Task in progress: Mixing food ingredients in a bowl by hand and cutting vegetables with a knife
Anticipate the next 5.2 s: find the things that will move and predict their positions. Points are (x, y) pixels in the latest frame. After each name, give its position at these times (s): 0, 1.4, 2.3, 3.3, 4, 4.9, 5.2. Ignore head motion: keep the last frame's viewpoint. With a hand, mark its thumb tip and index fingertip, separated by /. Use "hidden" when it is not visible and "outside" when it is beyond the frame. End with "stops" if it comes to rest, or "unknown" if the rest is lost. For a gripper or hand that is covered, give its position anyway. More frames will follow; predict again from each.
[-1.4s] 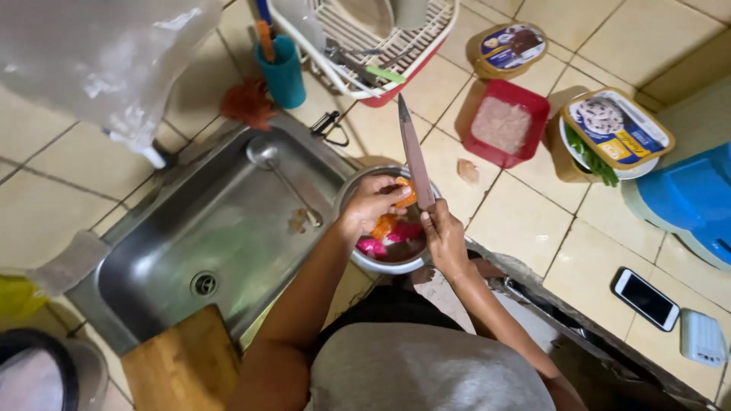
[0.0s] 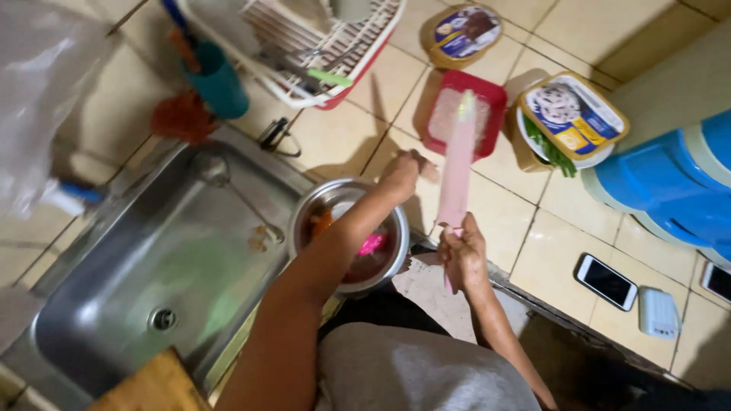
pink kitchen knife: (456, 188) (339, 208) (439, 187) (449, 199) stops
small plastic packet of beige food: (428, 170) (338, 239) (342, 222) (338, 228) (340, 234) (346, 232) (342, 227)
left hand: (413, 173)/(421, 166) (345, 223)/(344, 218) (341, 216)/(338, 208) (344, 224)/(345, 215) (345, 225)/(345, 221) (344, 233)/(334, 210) (339, 226)/(332, 210)
right hand: (446, 226)/(444, 222) (363, 244)/(370, 244) (453, 221)/(456, 204) (351, 212)/(354, 211) (346, 219)/(352, 216) (357, 226)/(350, 218) (346, 220)/(348, 225)

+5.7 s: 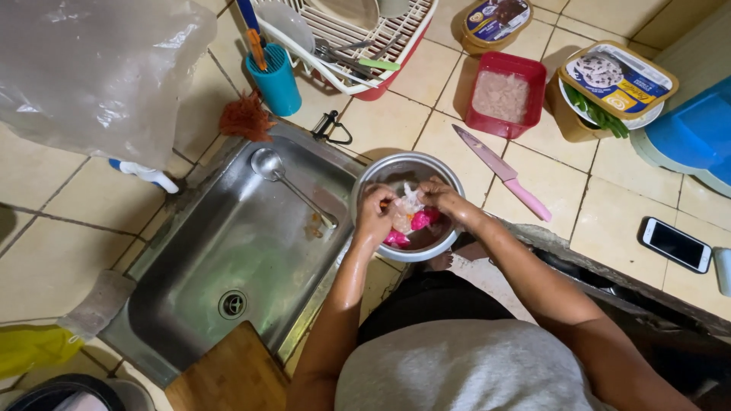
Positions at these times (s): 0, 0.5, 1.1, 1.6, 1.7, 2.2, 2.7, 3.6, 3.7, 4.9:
small plastic packet of beige food: (405, 205) (407, 205) (403, 202) (329, 182) (327, 188) (314, 215) stops
small plastic packet of pink food: (421, 219) (421, 219) (421, 219) (421, 219) (421, 219) (418, 202) (415, 185) (414, 197) (421, 188) (424, 200)
left hand: (397, 199)/(396, 198) (397, 205)/(391, 192) (413, 206)/(408, 188) (341, 194)/(336, 184) (349, 209)/(312, 183) (438, 204)/(435, 199) (422, 200)/(415, 182) (402, 199)/(406, 194) (405, 194)/(399, 180) (408, 201)/(412, 196)
right hand: (416, 197)/(411, 196) (417, 199)/(422, 195) (406, 199)/(406, 193) (419, 193)/(421, 185) (425, 216)/(424, 202) (438, 187)/(439, 178) (419, 188)/(426, 183) (425, 195)/(416, 182) (429, 191)/(423, 182) (420, 196)/(413, 185)

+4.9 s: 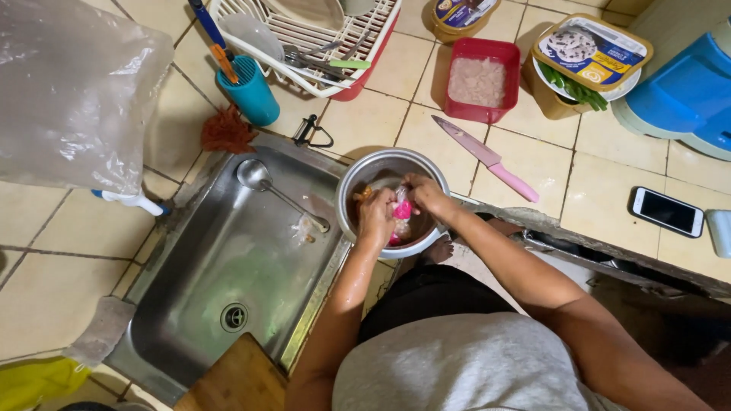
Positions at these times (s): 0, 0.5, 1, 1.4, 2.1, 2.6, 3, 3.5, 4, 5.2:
small plastic packet of pink food: (402, 208) (401, 207) (397, 204) (396, 206) (396, 212) (393, 212) (397, 214) (394, 204) (394, 204) (294, 224)
left hand: (394, 205)/(397, 200) (391, 197)/(386, 197) (388, 200)/(387, 196) (390, 204)/(393, 196) (389, 205)/(389, 200) (389, 204)/(394, 196) (397, 207)/(398, 206) (390, 218)/(391, 204) (405, 210)/(401, 209) (406, 187)/(409, 180)
right hand: (406, 199)/(398, 188) (405, 194)/(398, 185) (403, 194)/(407, 196) (402, 205)/(400, 201) (398, 204)/(403, 199) (398, 200)/(401, 198) (398, 201)/(401, 200) (400, 195)/(404, 196) (395, 192)/(402, 193) (419, 177)/(417, 172)

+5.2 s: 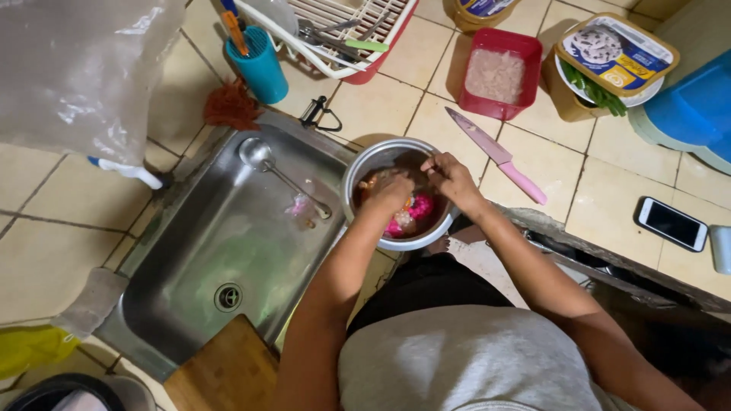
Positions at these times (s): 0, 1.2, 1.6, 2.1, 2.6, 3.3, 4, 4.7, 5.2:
small plastic packet of orange food: (407, 200) (400, 180) (401, 182) (402, 184) (399, 183) (399, 191) (399, 196) stops
left hand: (410, 179)/(414, 173) (392, 188)/(396, 176) (388, 183)/(394, 181) (394, 190)/(392, 177) (392, 189)/(390, 163) (398, 184)/(402, 180) (406, 190)/(402, 188) (403, 193)/(402, 188) (400, 196)/(403, 187)
right hand: (426, 171)/(424, 166) (423, 198)/(418, 182) (419, 195)/(412, 186) (418, 187)/(416, 182) (409, 186)/(409, 182) (402, 182)/(408, 183) (404, 188)/(407, 188) stops

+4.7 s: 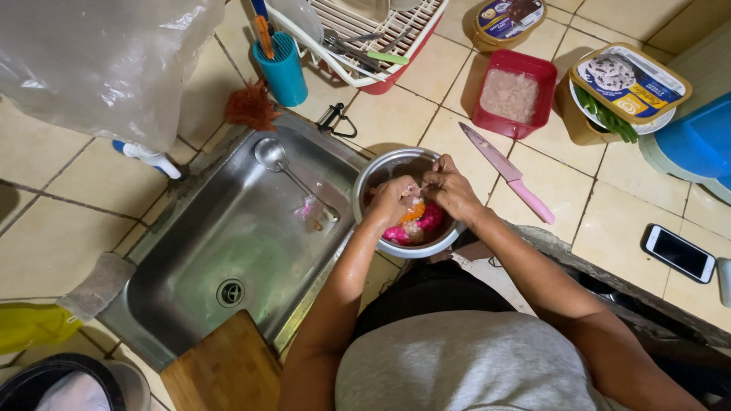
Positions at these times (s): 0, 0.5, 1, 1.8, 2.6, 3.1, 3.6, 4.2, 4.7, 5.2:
small plastic packet of orange food: (413, 203) (416, 203) (418, 205) (418, 197) (419, 195) (362, 184) (305, 174) stops
small plastic packet of orange food: hidden hidden hidden hidden hidden (384, 194) (396, 193) (415, 186) (415, 184) (417, 194)
left hand: (417, 200)/(417, 195) (413, 203)/(417, 194) (421, 205)/(421, 199) (423, 210)/(418, 192) (412, 203)/(414, 188) (342, 201)/(314, 172) (394, 182)/(391, 181) (414, 197)/(411, 176) (415, 198)/(418, 185) (421, 195)/(417, 187)
right hand: (420, 191)/(421, 191) (422, 194)/(424, 192) (426, 190)/(429, 190) (431, 183)/(434, 180) (434, 187)/(434, 182) (427, 195)/(428, 188) (418, 204)/(421, 192) (416, 199)/(419, 184) (420, 191)/(422, 184) (434, 198)/(425, 178)

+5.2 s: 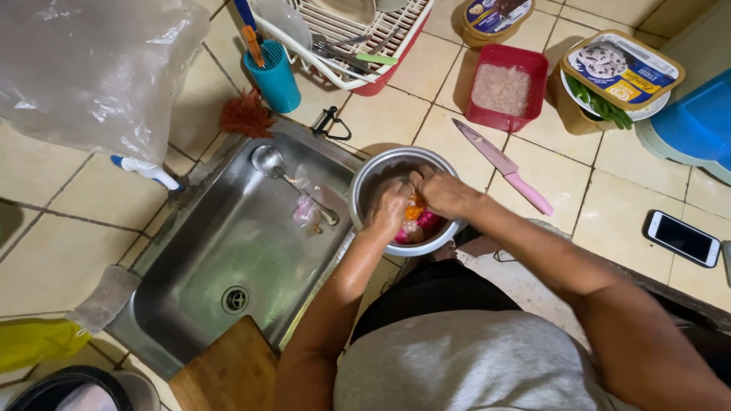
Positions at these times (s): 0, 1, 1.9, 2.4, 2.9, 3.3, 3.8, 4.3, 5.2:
left hand: (414, 197)/(411, 189) (402, 201)/(405, 198) (414, 201)/(413, 184) (409, 190)/(406, 188) (407, 194)/(406, 194) (412, 200)/(410, 197) (419, 203)/(414, 200) (408, 197)/(406, 197) (400, 207)/(408, 201)
right hand: (428, 200)/(418, 180) (422, 208)/(415, 194) (419, 201)/(415, 188) (414, 195)/(418, 193) (412, 195)/(411, 192) (411, 193)/(411, 194) (413, 199)/(417, 199) (416, 194)/(419, 191) (410, 199)/(407, 190)

